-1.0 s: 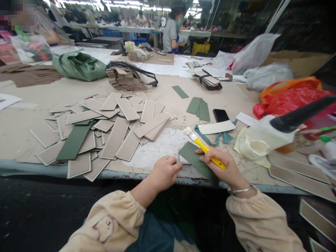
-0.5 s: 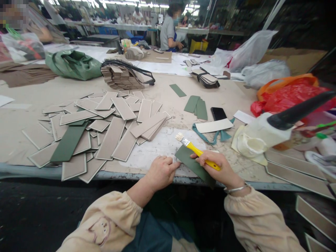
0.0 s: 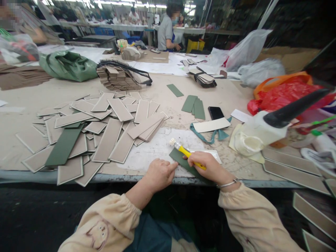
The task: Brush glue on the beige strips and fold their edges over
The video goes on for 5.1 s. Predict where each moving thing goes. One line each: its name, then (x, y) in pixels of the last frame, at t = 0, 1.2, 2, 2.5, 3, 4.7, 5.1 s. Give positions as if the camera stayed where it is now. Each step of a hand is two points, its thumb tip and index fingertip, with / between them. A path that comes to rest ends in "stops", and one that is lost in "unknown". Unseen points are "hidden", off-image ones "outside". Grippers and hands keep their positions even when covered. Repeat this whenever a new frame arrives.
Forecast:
yellow-handled glue brush: (187, 154) (189, 152) (206, 152) (193, 152) (198, 154) hidden (242, 143)
green strip with pale beige back: (188, 164) (189, 161) (202, 161) (190, 161) (197, 164) (218, 154) (218, 154)
left hand: (172, 170)/(176, 166) (172, 170)/(177, 165) (172, 170)/(176, 165) (173, 170)/(176, 165) (172, 170)/(176, 165) (219, 173)/(217, 179) (222, 175)/(220, 178)
right hand: (195, 163)/(191, 168) (192, 162)/(191, 166) (207, 165)/(204, 168) (195, 164)/(192, 168) (199, 164)/(196, 167) (236, 149)/(229, 152) (228, 152)/(241, 157)

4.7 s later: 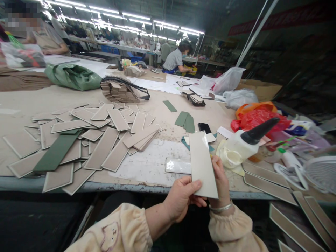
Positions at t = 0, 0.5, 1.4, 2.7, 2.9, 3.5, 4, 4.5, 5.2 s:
yellow-handled glue brush: hidden (221, 155) (222, 165) (195, 166) (192, 165) (206, 160) (208, 155) (226, 157) (230, 150)
green strip with pale beige back: (203, 165) (203, 164) (206, 164) (185, 167) (182, 167) (195, 171) (192, 163) (165, 142) (176, 143)
left hand: (202, 181)/(202, 187) (205, 183)/(205, 187) (167, 173)/(167, 173) (168, 174)/(166, 177) (168, 174)/(166, 177) (168, 174)/(166, 176) (190, 175)/(190, 176) (161, 148)/(159, 148) (170, 142)/(171, 140)
right hand: (216, 160)/(212, 163) (210, 163)/(221, 167) (215, 173)/(214, 176) (196, 180)/(190, 181) (194, 180)/(188, 180) (199, 165)/(202, 167) (198, 161)/(204, 166) (215, 162)/(216, 163) (238, 153)/(226, 149)

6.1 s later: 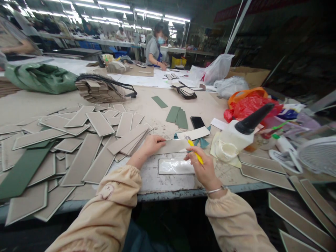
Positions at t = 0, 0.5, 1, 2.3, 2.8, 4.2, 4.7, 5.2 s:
yellow-handled glue brush: (194, 149) (177, 160) (179, 157) (189, 154) (184, 159) (176, 151) (196, 147) (179, 151)
left hand: (164, 143)/(167, 142) (165, 143)/(167, 142) (165, 144)/(168, 143) (163, 143)/(164, 144) (163, 144)/(164, 145) (153, 157)/(156, 158) stops
right hand: (191, 154)/(187, 151) (172, 167)/(170, 164) (172, 166)/(171, 164) (185, 157)/(183, 157) (185, 163)/(178, 161) (178, 147)/(175, 149) (195, 144)/(192, 144) (180, 148)/(178, 148)

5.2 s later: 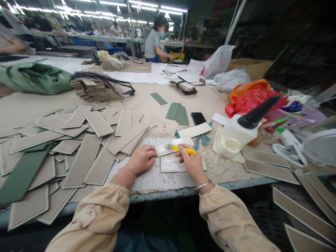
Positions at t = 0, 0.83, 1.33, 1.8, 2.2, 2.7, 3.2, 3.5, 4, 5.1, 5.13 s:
yellow-handled glue brush: (181, 148) (202, 145) (205, 146) (193, 151) (196, 148) (195, 149) (189, 155) (186, 151) (194, 151) (172, 152) (172, 152)
right hand: (181, 146)/(179, 146) (202, 142)/(200, 142) (206, 142)/(203, 144) (191, 153)/(188, 149) (192, 151)/(190, 145) (192, 152)/(190, 147) (186, 158)/(185, 153) (187, 151)/(183, 150) (192, 149)/(190, 148) (175, 151)/(171, 149) (174, 151)/(171, 149)

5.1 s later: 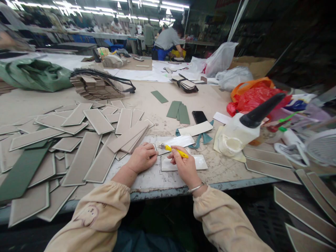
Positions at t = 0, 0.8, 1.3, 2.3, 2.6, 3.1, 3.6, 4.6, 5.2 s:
yellow-handled glue brush: (173, 150) (175, 150) (185, 149) (183, 150) (178, 154) (199, 149) (208, 147) (212, 150) (211, 152)
left hand: (156, 155)/(156, 158) (156, 154)/(156, 158) (156, 154)/(157, 157) (156, 154)/(156, 157) (156, 154)/(156, 157) (156, 154)/(157, 157) (155, 154)/(157, 156) (127, 140)/(123, 135) (127, 142)/(123, 135)
right hand: (175, 150)/(172, 148) (177, 149)/(173, 147) (188, 147)/(185, 147) (179, 153)/(178, 147) (179, 157)/(176, 151) (200, 147)/(197, 145) (205, 147)/(203, 143) (207, 156)/(206, 147) (206, 156)/(204, 148)

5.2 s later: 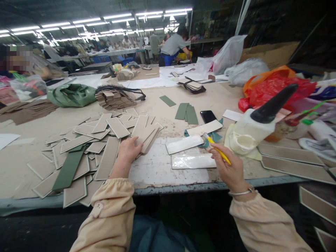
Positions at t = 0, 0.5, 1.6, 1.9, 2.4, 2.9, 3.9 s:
yellow-handled glue brush: (218, 149) (227, 147) (223, 144) (226, 150) (240, 151) (233, 152) (231, 149)
beige strip with pale border: (143, 137) (142, 137) (157, 141) (191, 166) (205, 159) (199, 158) (196, 158)
left hand: (141, 144)/(138, 138) (140, 143)/(136, 138) (152, 143)/(152, 144) (179, 165)/(180, 168) (168, 159)/(166, 161) (172, 160)/(173, 163) (171, 159)/(173, 156)
right hand: (214, 153)/(211, 146) (222, 152)/(221, 143) (218, 154)/(216, 149) (216, 158)/(219, 159) (229, 155)/(233, 157) (222, 155)/(226, 156) (220, 156)/(230, 156)

